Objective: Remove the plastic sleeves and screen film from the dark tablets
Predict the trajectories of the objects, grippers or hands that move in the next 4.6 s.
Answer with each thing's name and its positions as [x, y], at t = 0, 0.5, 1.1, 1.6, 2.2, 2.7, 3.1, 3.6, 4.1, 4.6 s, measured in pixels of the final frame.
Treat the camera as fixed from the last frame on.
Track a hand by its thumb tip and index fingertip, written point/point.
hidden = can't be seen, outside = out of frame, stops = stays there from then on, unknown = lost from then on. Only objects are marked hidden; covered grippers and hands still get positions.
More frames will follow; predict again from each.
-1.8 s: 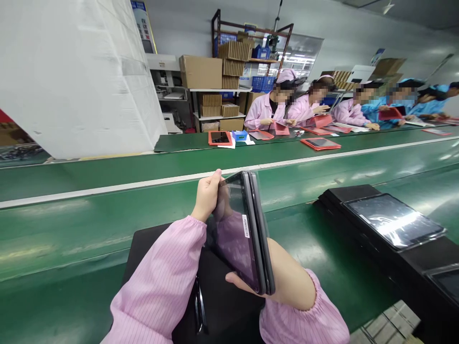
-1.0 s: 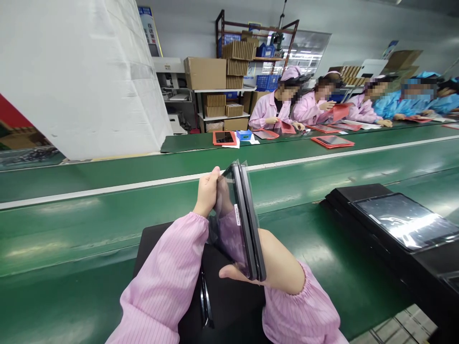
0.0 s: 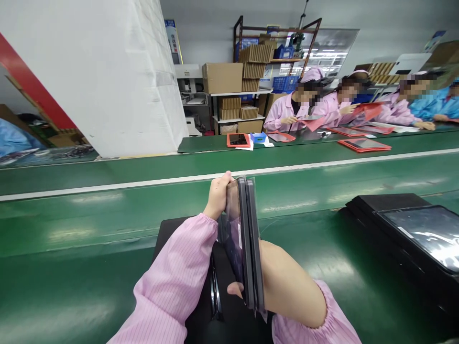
dark grey tablet in clear film: [255, 246] [262, 245] [270, 262] [234, 233] [231, 224] [233, 222] [232, 220] stops
dark grey tablet in clear film: [238, 243] [243, 242] [245, 256] [223, 237] [221, 228] [223, 225] stops
left hand: [231, 167]/[234, 193] [235, 168]/[234, 194] [222, 180]/[230, 187] unknown
right hand: [238, 280]/[235, 266] [238, 306]/[228, 238] [252, 293]/[235, 231] [240, 301]/[227, 228] [236, 321]/[223, 218] [233, 271]/[223, 223] [232, 271]/[221, 235] [232, 275]/[225, 230] [239, 262]/[223, 225] [237, 263]/[223, 220]

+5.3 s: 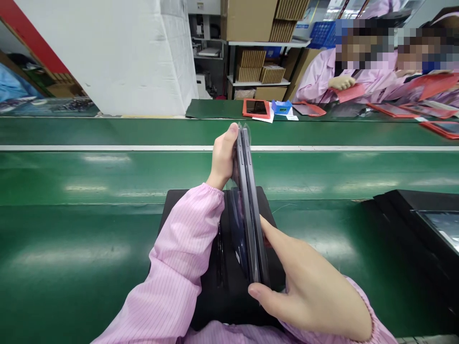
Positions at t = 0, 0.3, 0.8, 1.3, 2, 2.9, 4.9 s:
dark grey tablet in clear film: [253, 204] [254, 213] [267, 232] [276, 237] [285, 239] [269, 227] [338, 292]
dark grey tablet in clear film: [242, 209] [242, 216] [253, 233] [258, 237] [263, 238] [253, 228] [310, 288]
left hand: [234, 119]/[243, 144] [233, 116]/[244, 147] [255, 125]/[253, 155] [270, 128]/[267, 156] [279, 128]/[273, 157] [256, 116]/[261, 152] unknown
right hand: [253, 283]/[243, 207] [248, 283]/[247, 204] [250, 264]/[243, 209] [259, 267]/[252, 198] [268, 264]/[252, 212] [259, 251]/[250, 192] [349, 240]/[365, 214]

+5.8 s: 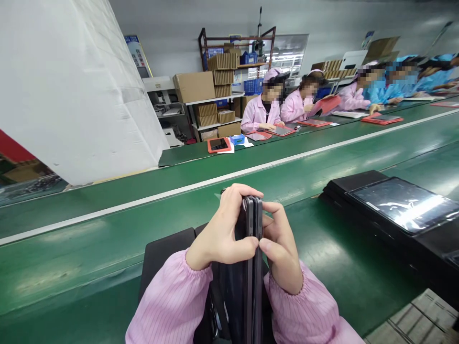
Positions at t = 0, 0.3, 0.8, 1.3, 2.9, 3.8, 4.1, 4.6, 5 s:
dark grey tablet in clear film: [257, 268] [267, 270] [272, 275] [273, 276] [245, 238] [252, 241] [252, 240] [247, 230] [252, 252]
dark grey tablet in clear film: [242, 273] [250, 276] [255, 284] [256, 286] [227, 245] [233, 247] [233, 246] [229, 236] [232, 257]
right hand: [256, 236]/[257, 209] [267, 228]/[269, 216] [271, 235]/[274, 223] [276, 231]/[277, 225] [231, 282]/[230, 276] [233, 286]/[255, 289] [233, 285]/[254, 290] [228, 275]/[248, 281] [245, 299]/[250, 291]

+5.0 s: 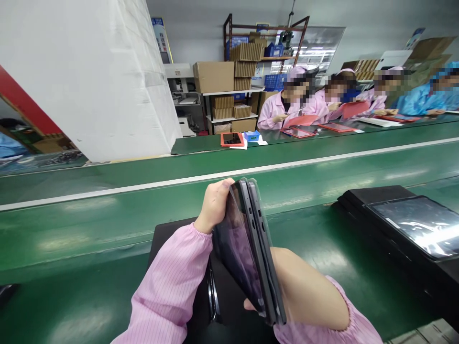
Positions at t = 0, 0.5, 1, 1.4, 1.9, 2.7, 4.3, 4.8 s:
dark grey tablet in clear film: [265, 249] [260, 268] [259, 271] [249, 262] [248, 256] [186, 274] [169, 246] [166, 250]
dark grey tablet in clear film: [244, 250] [240, 268] [239, 270] [233, 263] [230, 257] hidden hidden hidden
left hand: [226, 178]/[233, 195] [228, 188]/[235, 209] [230, 189]/[236, 212] [222, 180]/[231, 203] [217, 178]/[228, 199] unknown
right hand: [252, 293]/[258, 286] [262, 306]/[253, 293] [266, 308]/[254, 297] [257, 302]/[241, 282] [254, 301]/[229, 263] [198, 259]/[205, 236] outside outside

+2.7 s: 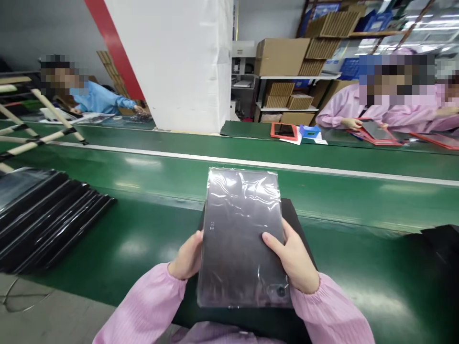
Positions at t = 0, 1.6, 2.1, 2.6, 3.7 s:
dark grey tablet in clear film: [242, 237] [221, 208] [219, 211] [218, 207] [340, 228]
right hand: [260, 229]/[260, 214] [171, 290]/[185, 305] [168, 285]/[174, 299] [221, 231]/[216, 235] [359, 276]/[386, 272]

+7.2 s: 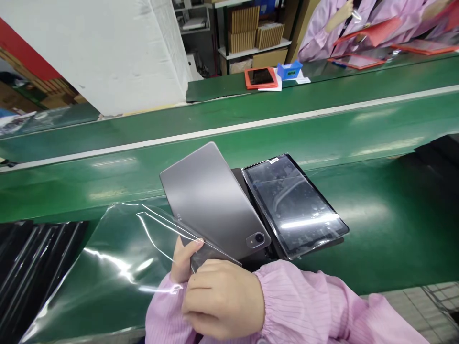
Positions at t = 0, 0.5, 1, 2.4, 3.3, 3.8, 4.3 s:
dark grey tablet in clear film: [214, 205] [217, 208] [226, 216] [223, 225] [223, 209] [224, 206] [210, 229]
right hand: [178, 314]/[188, 314] [201, 300]/[207, 313] [220, 267]/[205, 256] [197, 138]/[194, 148] [232, 203]/[208, 180] [237, 199]/[230, 193] [229, 209]/[216, 196]

